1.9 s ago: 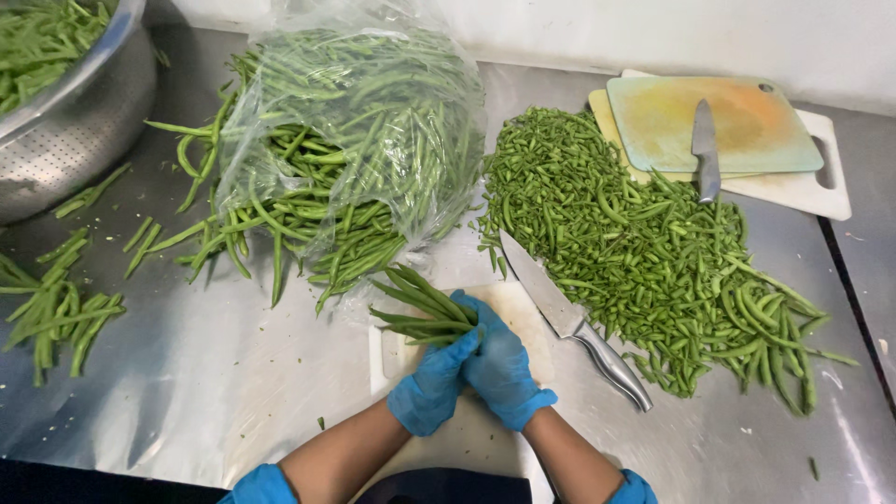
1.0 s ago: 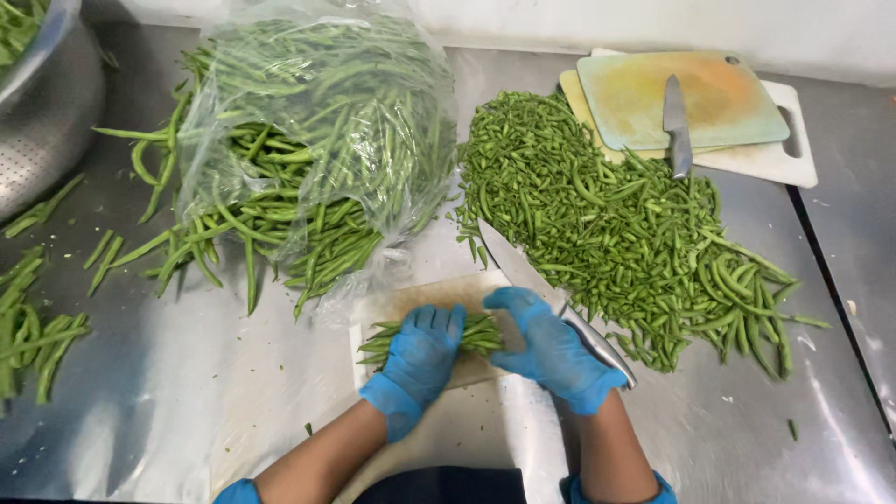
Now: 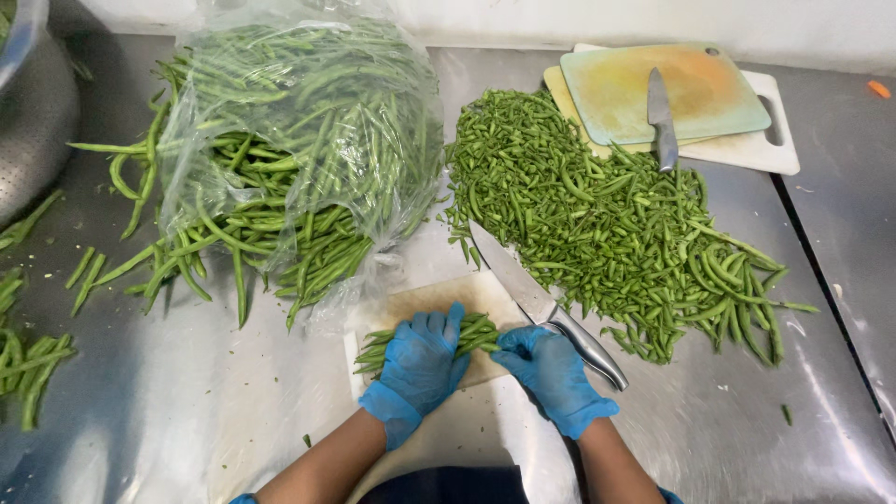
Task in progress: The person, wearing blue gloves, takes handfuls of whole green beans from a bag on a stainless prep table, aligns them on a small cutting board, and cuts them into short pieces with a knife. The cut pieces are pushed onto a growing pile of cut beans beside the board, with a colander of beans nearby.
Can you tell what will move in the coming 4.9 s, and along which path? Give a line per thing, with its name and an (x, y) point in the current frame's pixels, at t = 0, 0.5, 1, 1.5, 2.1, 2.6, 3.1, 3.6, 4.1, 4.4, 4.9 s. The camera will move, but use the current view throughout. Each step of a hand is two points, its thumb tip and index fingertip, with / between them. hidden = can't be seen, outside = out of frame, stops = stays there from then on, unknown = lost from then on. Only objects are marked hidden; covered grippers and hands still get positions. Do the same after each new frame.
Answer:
large steel chef's knife: (540, 305) (540, 305) (540, 305) (540, 305) (540, 305) (540, 305) (540, 305) (539, 309) (507, 337) (501, 340) (490, 333)
left hand: (464, 356)/(455, 306) (460, 350)/(460, 304) (462, 349)/(454, 298) (465, 352)/(455, 296) (462, 350)/(458, 291) (461, 348)/(454, 292) (460, 349)/(454, 303) (455, 342)/(455, 299) stops
right hand: (497, 357)/(502, 349) (487, 352)/(498, 349) (480, 348)/(489, 344) (477, 342)/(472, 310) (462, 319)/(468, 316) (472, 319)/(471, 308) (481, 348)/(469, 296) (527, 335)/(543, 293) (513, 370)/(525, 350) (508, 374)/(520, 354) (500, 368)/(508, 354)

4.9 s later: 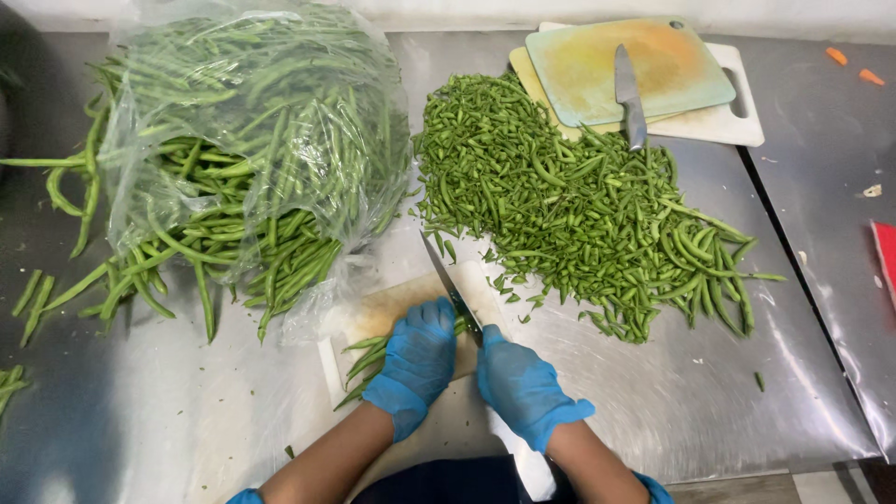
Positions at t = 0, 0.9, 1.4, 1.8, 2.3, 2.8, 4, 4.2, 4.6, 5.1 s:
large steel chef's knife: (472, 323) (494, 281) (505, 284) stops
bunch of green beans: (410, 344) (417, 321) (408, 307) (357, 307) (386, 319) (391, 300) (428, 300) (425, 298) (425, 314) (416, 336)
left hand: (439, 333)/(441, 304) (427, 335)/(432, 295) (434, 300)/(412, 264) (367, 285)/(333, 256) (416, 308)/(377, 275) (430, 304)/(390, 267) (459, 330)/(431, 269) (457, 334)/(419, 260) (423, 320)/(341, 252) (448, 357)/(429, 322)
right hand: (485, 357)/(492, 342) (476, 305)/(485, 267) (422, 354)/(422, 309) (449, 303)/(425, 288) (456, 302)/(421, 298) (434, 332)/(428, 271) (413, 353)/(409, 294) (424, 335)/(415, 287) (464, 331)/(446, 300) (476, 330)/(455, 300)

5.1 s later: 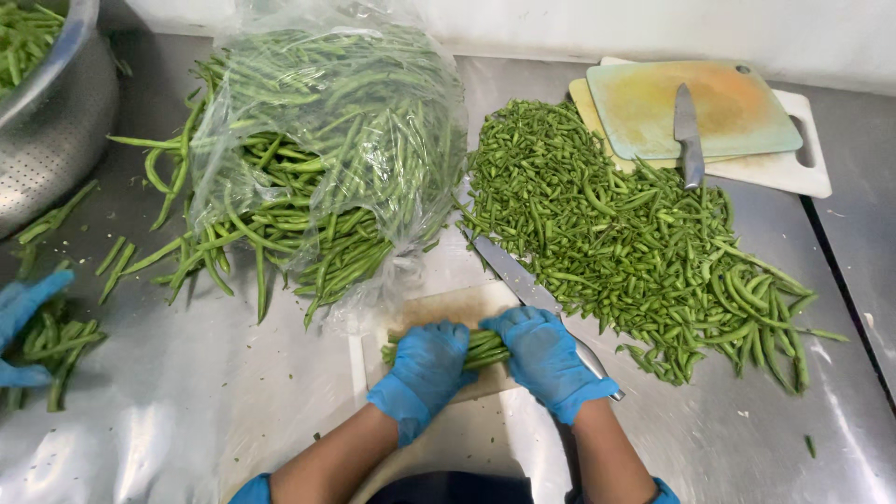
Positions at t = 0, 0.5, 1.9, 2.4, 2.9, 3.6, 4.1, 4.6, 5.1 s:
large steel chef's knife: (539, 302) (542, 315) (530, 343) (530, 335) (531, 332) (523, 337) (519, 338) stops
bunch of green beans: (445, 349) (445, 352) (418, 355) (73, 358) (94, 363) stops
left hand: (473, 375)/(458, 336) (478, 380)/(470, 326) (454, 354)/(456, 347) (134, 303)/(85, 301) (181, 308)/(79, 264) (376, 248)/(372, 230) (377, 198)/(376, 186) (387, 189)/(399, 164) (409, 192)/(410, 151)
right hand: (506, 351)/(488, 318) (533, 348)/(539, 306) (531, 347)/(527, 344) (536, 340)/(528, 347) (537, 336)/(530, 341) (531, 341)/(522, 347) (525, 343)/(513, 344) (522, 343)/(510, 343) (520, 342)/(509, 337)

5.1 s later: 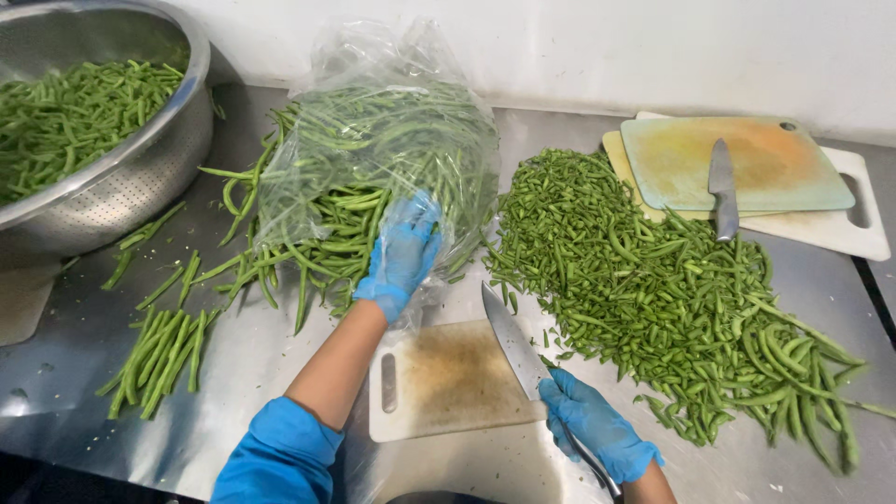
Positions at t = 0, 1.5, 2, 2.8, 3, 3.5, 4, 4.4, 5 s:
large steel chef's knife: (538, 381) (533, 379) (534, 380) (535, 380) (535, 378) (535, 377) (567, 363) (579, 367) (579, 367)
bunch of green beans: hidden hidden hidden (406, 211) (411, 210) (396, 247) (357, 314) (457, 345) (492, 342)
left hand: (444, 228)/(447, 191) (446, 218)/(450, 181) (431, 217)/(436, 194) (431, 189)/(435, 183) (430, 193)/(434, 194) (390, 245)/(397, 230) (331, 362)/(334, 332) (448, 384)/(463, 350) (499, 372)/(510, 355)
right hand: (543, 384)/(534, 378) (539, 382)/(532, 376) (540, 384)/(535, 376) (541, 383)/(543, 370) (540, 381)/(540, 370) (542, 378)/(532, 378) (573, 377)/(580, 373) (514, 381)/(523, 315) (496, 345)/(515, 307)

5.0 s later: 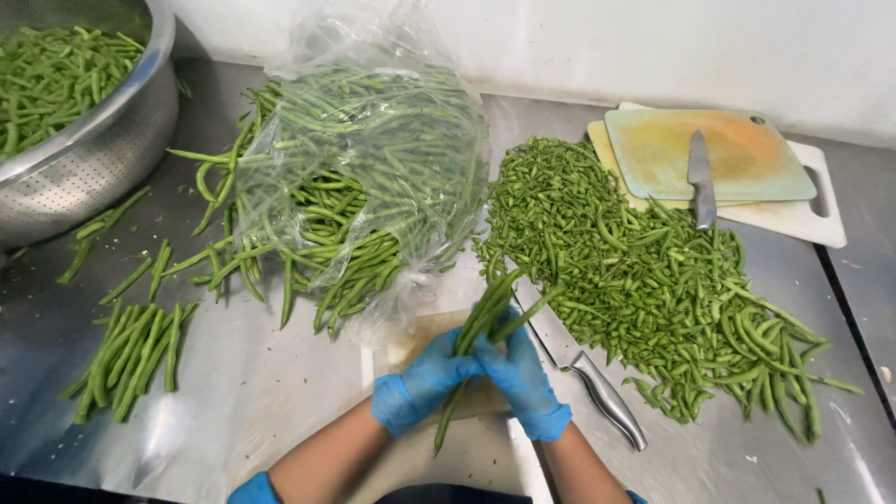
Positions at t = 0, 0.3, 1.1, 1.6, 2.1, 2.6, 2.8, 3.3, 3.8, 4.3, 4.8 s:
bunch of green beans: (479, 330) (462, 342) (483, 335) (438, 316) (446, 323) (416, 308) (424, 311) (450, 326) (435, 315) (442, 348) (436, 370)
left hand: (486, 360)/(496, 343) (468, 365)/(474, 343) (506, 333)/(503, 305) (462, 304)/(440, 282) (483, 328)/(453, 278) (442, 298)/(418, 275) (452, 303)/(416, 268) (488, 337)/(465, 293) (458, 307)/(455, 299) (464, 367)/(424, 305) (463, 372)/(461, 363)
right hand: (484, 333)/(501, 296) (481, 341)/(455, 313) (483, 362)/(482, 315) (500, 326)/(471, 304) (503, 331)/(482, 311) (490, 330)/(474, 320) (493, 337)/(475, 313) (495, 333)/(471, 310) (463, 357)/(476, 301) (484, 368)/(475, 343) (489, 371)/(475, 345)

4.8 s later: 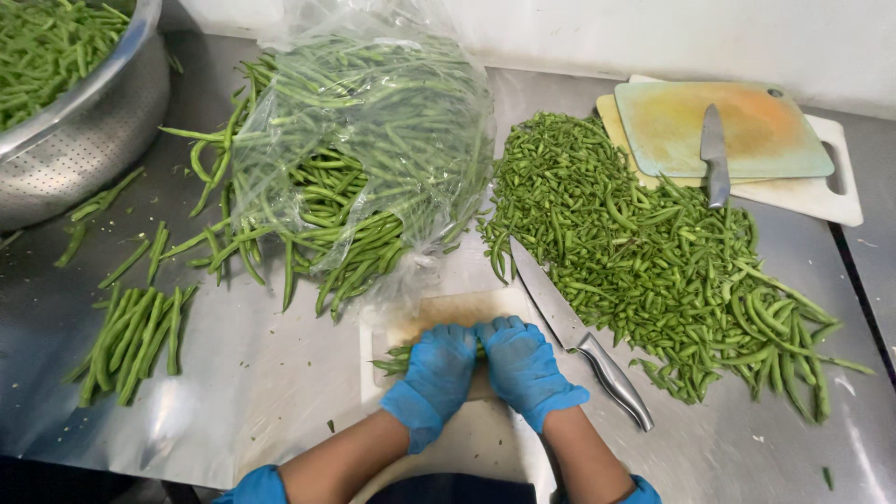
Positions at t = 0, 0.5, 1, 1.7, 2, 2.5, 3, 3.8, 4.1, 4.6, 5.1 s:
large steel chef's knife: (573, 333) (565, 341) (507, 367) (498, 341) (561, 307) (539, 310) stops
bunch of green beans: (440, 351) (442, 358) (443, 360) (430, 354) (457, 347) (455, 333) (460, 334) (473, 343) (467, 346) (451, 336) (464, 336)
left hand: (467, 353)/(464, 345) (461, 353)/(463, 340) (458, 358)/(462, 346) (456, 352)/(462, 344) (469, 357)/(478, 326) (484, 334)/(469, 295) (485, 334)/(474, 302) (503, 352)/(497, 303) (491, 338)/(495, 313) (473, 322)/(469, 304) (490, 347)/(476, 302)
right hand: (493, 352)/(479, 327) (569, 366)/(582, 338) (517, 406)/(527, 396) (509, 355)/(516, 349) (548, 318)/(562, 292) (499, 338)/(466, 324) (512, 337)/(479, 322) (510, 344)/(505, 327) (532, 327)/(527, 312) (543, 334)/(548, 300) (538, 343)/(536, 313)

